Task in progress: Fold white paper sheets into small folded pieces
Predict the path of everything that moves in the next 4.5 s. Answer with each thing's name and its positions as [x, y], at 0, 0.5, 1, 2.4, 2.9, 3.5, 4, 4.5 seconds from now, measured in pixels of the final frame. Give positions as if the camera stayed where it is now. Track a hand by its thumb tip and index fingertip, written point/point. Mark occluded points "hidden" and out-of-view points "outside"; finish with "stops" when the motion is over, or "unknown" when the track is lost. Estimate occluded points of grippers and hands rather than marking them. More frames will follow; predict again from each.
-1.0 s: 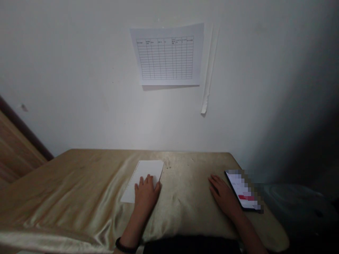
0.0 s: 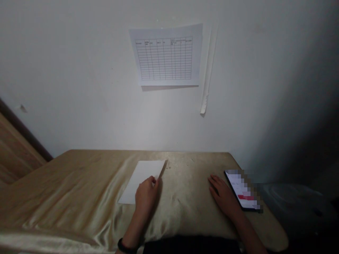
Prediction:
white paper sheet with punched holes: [147, 177] [177, 180] [179, 185] [191, 189] stops
left hand: [157, 180]/[156, 185] [186, 187]/[185, 190] [177, 194]/[179, 182] [183, 193]/[184, 181] [187, 181]/[186, 178] [187, 180]/[185, 169] [184, 183]/[185, 174] [176, 201]/[184, 180]
right hand: [212, 187]/[208, 178] [210, 187]/[208, 178] [211, 188]/[208, 178] [204, 189]/[203, 177] [201, 182]/[196, 172] [195, 180]/[197, 168] [199, 178]/[199, 169] [209, 182]/[199, 178]

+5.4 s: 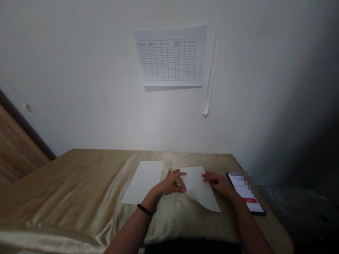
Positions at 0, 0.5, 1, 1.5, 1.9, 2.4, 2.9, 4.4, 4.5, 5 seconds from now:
white paper sheet with punched holes: [197, 186] [196, 175] [195, 174] [194, 176] stops
left hand: [185, 193]/[185, 191] [181, 177]/[181, 180] [180, 175]/[180, 177] [183, 178]/[185, 174] [184, 179]/[187, 174] [185, 183]/[187, 175] [184, 181]/[187, 173] stops
right hand: [216, 187]/[204, 182] [211, 183]/[204, 169] [206, 177]/[211, 164] [204, 179]/[203, 170] [204, 178]/[202, 176] [204, 178]/[202, 175] [203, 178]/[201, 173] stops

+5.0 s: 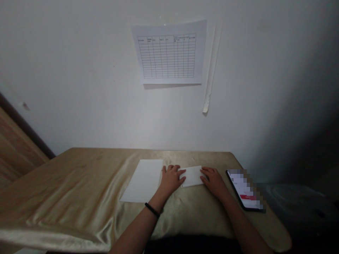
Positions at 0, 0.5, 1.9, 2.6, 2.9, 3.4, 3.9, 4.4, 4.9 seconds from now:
left hand: [185, 178]/[186, 171] [185, 178]/[186, 171] [194, 187]/[191, 174] [184, 190]/[185, 174] [183, 190]/[184, 173] [189, 191]/[187, 174] [187, 173]/[184, 164] [186, 170]/[187, 172] [184, 166]/[185, 169]
right hand: [202, 177]/[200, 170] [202, 176]/[200, 170] [196, 184]/[197, 174] [202, 184]/[198, 173] [204, 184]/[200, 172] [207, 174]/[204, 171] [206, 170]/[206, 161] [206, 166]/[205, 164] [200, 165]/[199, 165]

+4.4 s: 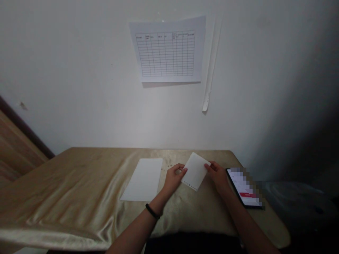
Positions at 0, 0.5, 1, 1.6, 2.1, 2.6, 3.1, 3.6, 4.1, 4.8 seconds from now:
white paper sheet with punched holes: [195, 171] [193, 175] [193, 178] [192, 179] [192, 179] [194, 180] [191, 184] stops
left hand: [186, 169]/[187, 170] [184, 165]/[185, 167] [184, 165]/[183, 166] [182, 165]/[183, 166] [183, 165]/[183, 166] [184, 166]/[184, 168] [183, 170]/[182, 172] [183, 173]/[185, 173] [185, 181]/[184, 173] [186, 184]/[185, 172]
right hand: [206, 164]/[205, 163] [200, 163]/[199, 163] [201, 163]/[200, 164] [201, 164]/[200, 165] [202, 164]/[201, 166] [202, 163]/[203, 163] [201, 171]/[201, 172] [201, 172]/[199, 173] [202, 177]/[199, 174] [202, 183]/[199, 172]

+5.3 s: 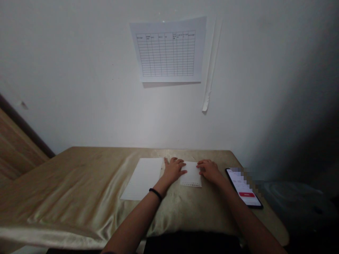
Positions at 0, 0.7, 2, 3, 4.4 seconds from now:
white paper sheet with punched holes: [191, 174] [190, 174] [191, 174] [191, 175] [190, 181]
left hand: [186, 172]/[187, 165] [186, 180]/[186, 165] [184, 175]/[188, 172] [189, 183]/[188, 169] [192, 180]/[194, 172]
right hand: [202, 173]/[197, 167] [202, 181]/[197, 167] [203, 184]/[198, 172] [200, 181]/[200, 183] [203, 173]/[202, 173]

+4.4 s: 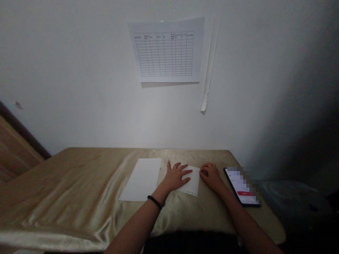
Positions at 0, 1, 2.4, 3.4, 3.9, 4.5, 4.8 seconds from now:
white paper sheet with punched holes: [189, 181] [189, 179] [189, 179] [189, 179] [189, 179] [183, 172] [183, 172]
left hand: [190, 179]/[193, 172] [190, 178]/[189, 170] [190, 178]/[189, 170] [190, 178]/[189, 170] [189, 179]/[188, 170] [182, 172]/[182, 166] [185, 182]/[185, 172]
right hand: [202, 172]/[200, 173] [199, 175]/[198, 175] [202, 193]/[203, 193] [199, 173]/[198, 172] [197, 166]/[196, 163] [197, 176]/[190, 170] [195, 175]/[190, 169]

